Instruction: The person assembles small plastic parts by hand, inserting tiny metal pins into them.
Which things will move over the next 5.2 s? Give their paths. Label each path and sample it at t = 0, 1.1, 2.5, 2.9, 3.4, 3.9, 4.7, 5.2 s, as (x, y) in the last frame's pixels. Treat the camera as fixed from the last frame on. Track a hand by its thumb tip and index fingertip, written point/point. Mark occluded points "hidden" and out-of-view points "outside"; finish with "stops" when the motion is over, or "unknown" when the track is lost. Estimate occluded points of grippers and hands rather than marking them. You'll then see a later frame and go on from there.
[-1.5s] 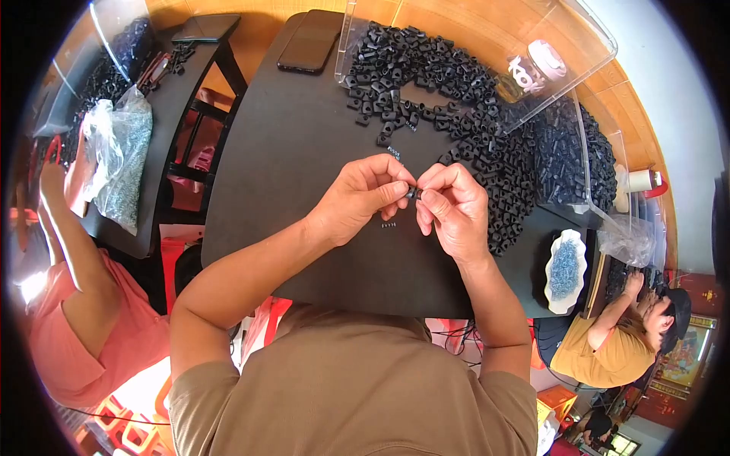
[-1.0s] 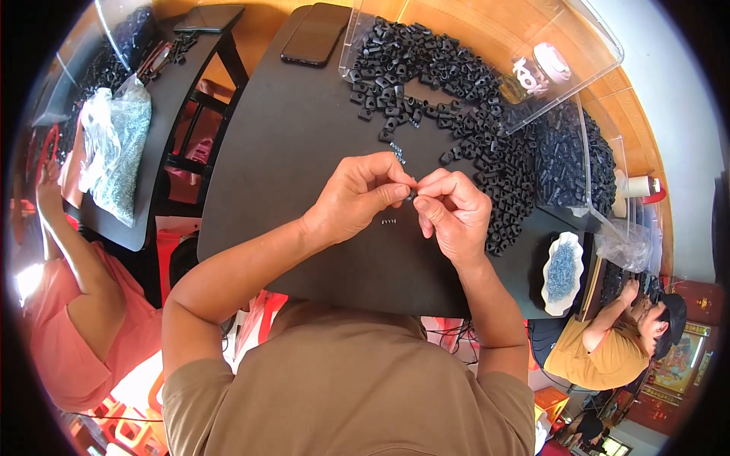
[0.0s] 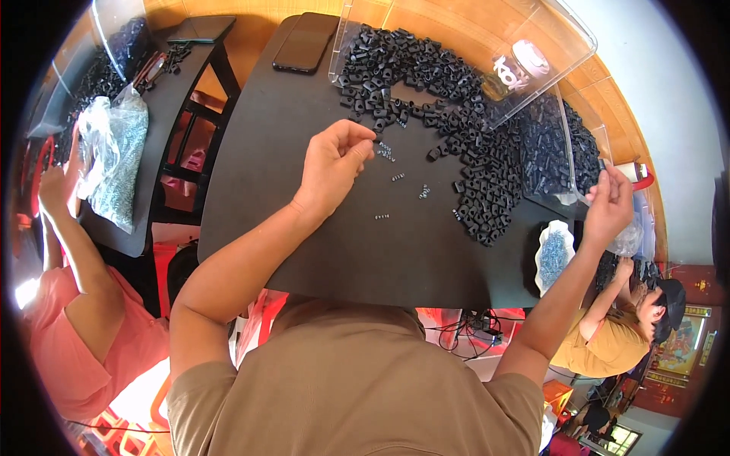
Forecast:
black plastic housing: hidden (394, 166) (404, 184) (398, 174) (390, 166) (400, 172) (395, 168) (402, 182)
small black plastic insert: hidden hidden hidden hidden hidden (449, 90) (419, 180) (411, 183)
left hand: (369, 145)/(372, 142) (392, 170)/(393, 163) (400, 190)/(410, 187) (393, 176)/(405, 176) (385, 166)/(393, 167) (395, 174)/(404, 175) (387, 166)/(393, 164) (396, 179)/(401, 180)
right hand: (604, 173)/(607, 167) (405, 178)/(403, 160) (409, 188)/(423, 185) (495, 153)/(496, 158) (455, 100)/(458, 97) (454, 91)/(460, 91) (424, 173)/(427, 178) (422, 180)/(425, 188)

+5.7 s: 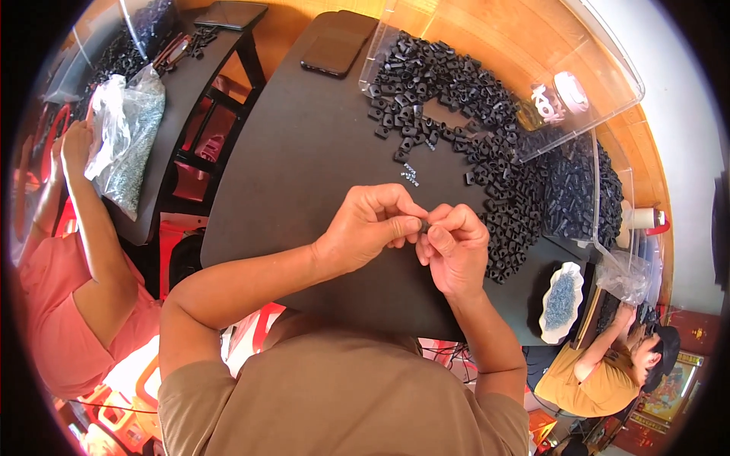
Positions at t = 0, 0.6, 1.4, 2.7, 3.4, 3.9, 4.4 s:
black plastic housing: (423, 226) (446, 216) (551, 218) hidden hidden hidden hidden
left hand: (416, 222)/(421, 223) (441, 216)/(446, 173) (413, 204)/(422, 201) (409, 196)/(417, 190) (413, 205)/(417, 203) stops
right hand: (432, 228)/(443, 236) (460, 217)/(449, 198) (540, 226)/(555, 203) (455, 222)/(458, 220) (453, 216)/(456, 205) (454, 209)/(460, 208) (455, 211)/(458, 202)

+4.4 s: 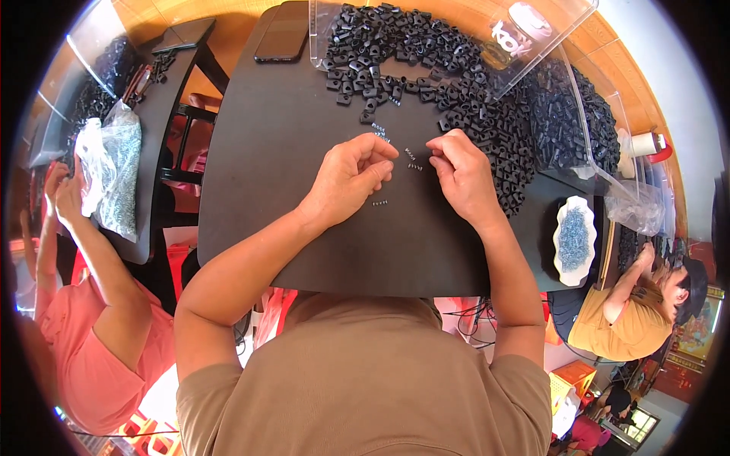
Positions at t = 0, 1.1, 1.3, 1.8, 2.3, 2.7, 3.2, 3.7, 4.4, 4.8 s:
black plastic housing: hidden (398, 149) (387, 151) (388, 155) (394, 161) (394, 164) (399, 164) (402, 168) (404, 175) (400, 164)
tiny metal spring: hidden hidden hidden (427, 158) (407, 166) hidden hidden hidden hidden hidden
left hand: (388, 164)/(394, 160) (392, 156)/(397, 145) (388, 156)/(393, 149) (387, 161)/(395, 150) (392, 166)/(399, 159) (398, 171)/(401, 166) (399, 171)/(400, 168) (399, 172)/(408, 170) (402, 178)/(410, 177) (392, 163)/(401, 161)
right hand: (434, 161)/(433, 150) (418, 154)/(404, 137) (417, 163)/(408, 145) (438, 170)/(444, 162) (420, 170)/(425, 169) (406, 164)/(417, 167) (416, 101)/(415, 96) (447, 75)/(445, 70) (446, 62)/(447, 53) (427, 67)/(429, 66)

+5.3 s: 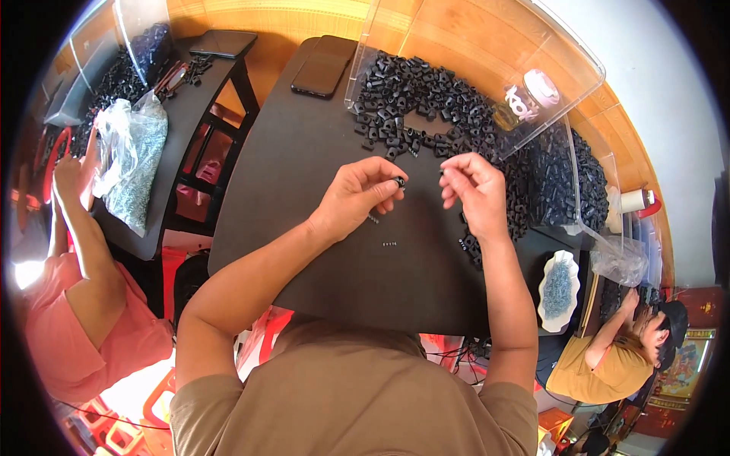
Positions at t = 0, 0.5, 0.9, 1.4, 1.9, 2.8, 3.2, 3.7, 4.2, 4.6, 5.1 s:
black plastic housing: (399, 181) (410, 211) (411, 222) (414, 239) (420, 218) hidden hidden hidden hidden hidden hidden
small black plastic insert: (443, 172) (422, 214) (420, 225) (423, 222) (426, 219) hidden hidden hidden hidden hidden hidden
black plastic housing: hidden hidden hidden hidden hidden hidden hidden hidden (434, 138) (398, 179) (400, 183)
left hand: (393, 183)/(402, 180) (406, 214)/(412, 210) (408, 221)/(411, 219) (408, 240)/(406, 239) (409, 213)/(420, 206) (381, 184)/(383, 184) (384, 190)/(386, 188) (387, 188)/(386, 186) (391, 177)/(390, 176) (397, 187)/(401, 189) (397, 192)/(404, 185)
right hand: (447, 168)/(444, 169) (430, 209)/(426, 213) (431, 222)/(428, 226) (419, 237)/(426, 242) (438, 216)/(437, 214) (502, 168)/(504, 164) (437, 122)/(439, 118) (437, 125)/(440, 120) (427, 151)/(438, 141) (443, 180)/(449, 166) (457, 171)/(461, 173)

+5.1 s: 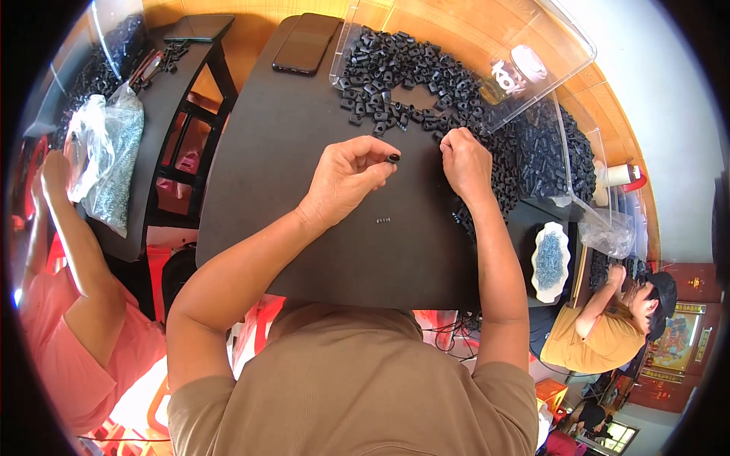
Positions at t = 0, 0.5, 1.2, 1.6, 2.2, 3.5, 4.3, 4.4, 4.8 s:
black plastic housing: (392, 157) (399, 168) (398, 179) (391, 166) (391, 160) (400, 174) (409, 193) (410, 195) (416, 205)
tiny metal spring: hidden (431, 165) (408, 166) (395, 167) (396, 162) hidden hidden hidden hidden
left hand: (389, 167)/(396, 160) (396, 173)/(398, 175) (395, 182)/(399, 180) (388, 167)/(393, 165) (385, 162)/(389, 161) (395, 171)/(403, 175) (404, 186)/(409, 188) (405, 188)/(409, 191) (408, 196)/(412, 199)
right hand: (446, 145)/(450, 147) (435, 156)/(432, 151) (402, 184)/(408, 173) (418, 174)/(424, 155) (463, 108)/(461, 103) (440, 159)/(425, 144) (423, 197)/(428, 195) (423, 200)/(428, 198) (424, 208)/(432, 204)

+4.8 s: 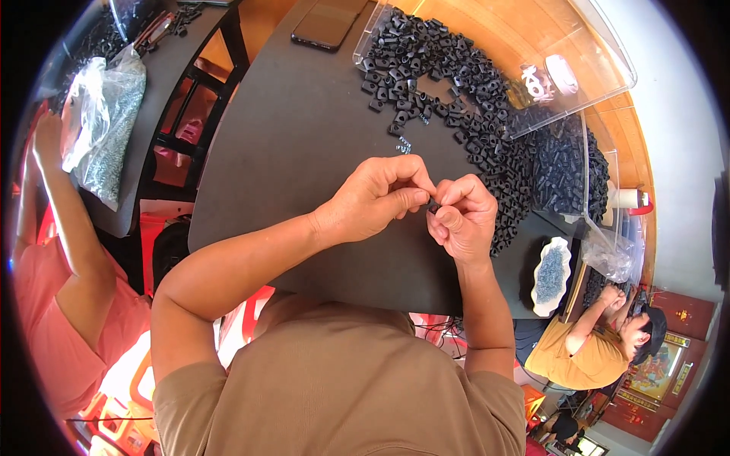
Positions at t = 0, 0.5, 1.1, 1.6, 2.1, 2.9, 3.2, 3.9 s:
black plastic housing: (432, 205) (429, 204) (434, 213) (550, 199) (610, 192) hidden hidden hidden
black plastic housing: hidden hidden hidden hidden hidden (459, 83) (427, 147) (401, 137)
left hand: (425, 195)/(429, 198) (420, 199)/(426, 200) (431, 207)/(433, 208) (411, 154)/(418, 147) (398, 225)/(395, 207) (402, 190)/(411, 172) (413, 159)/(413, 153) (393, 135)/(400, 138)
right hand: (442, 210)/(449, 206) (433, 211)/(444, 208) (450, 218)/(446, 205) (513, 190)/(518, 171) (605, 187)/(610, 180) (459, 91)/(464, 90) (438, 152)/(434, 137) (426, 168)/(433, 166)

